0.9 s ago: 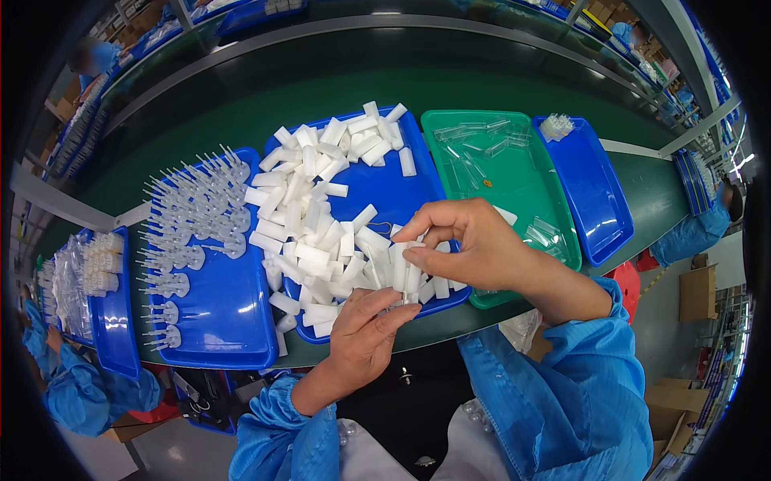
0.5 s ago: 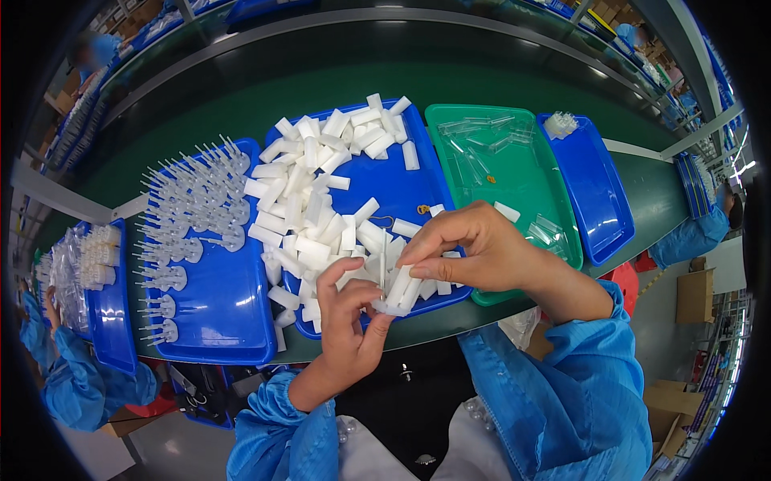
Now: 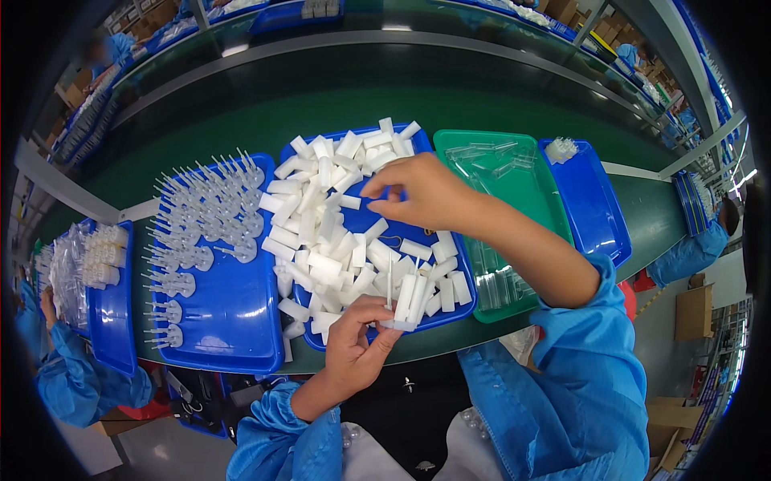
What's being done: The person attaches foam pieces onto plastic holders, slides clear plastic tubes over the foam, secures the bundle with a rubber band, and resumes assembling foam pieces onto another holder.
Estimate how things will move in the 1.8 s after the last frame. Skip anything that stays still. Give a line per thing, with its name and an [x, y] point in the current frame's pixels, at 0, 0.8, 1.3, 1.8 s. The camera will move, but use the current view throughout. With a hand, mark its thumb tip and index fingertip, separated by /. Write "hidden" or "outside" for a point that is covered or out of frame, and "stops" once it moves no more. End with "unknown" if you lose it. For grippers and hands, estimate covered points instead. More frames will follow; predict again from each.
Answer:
white foam piece: [349, 202] [381, 199] [400, 209] [416, 233]
left hand: [398, 332]/[389, 313] [404, 332]/[396, 320] [400, 324]/[403, 312] [403, 328]/[418, 319]
right hand: [378, 212]/[368, 199] [387, 211]/[374, 193] [406, 209]/[391, 192] [419, 234]/[412, 216]

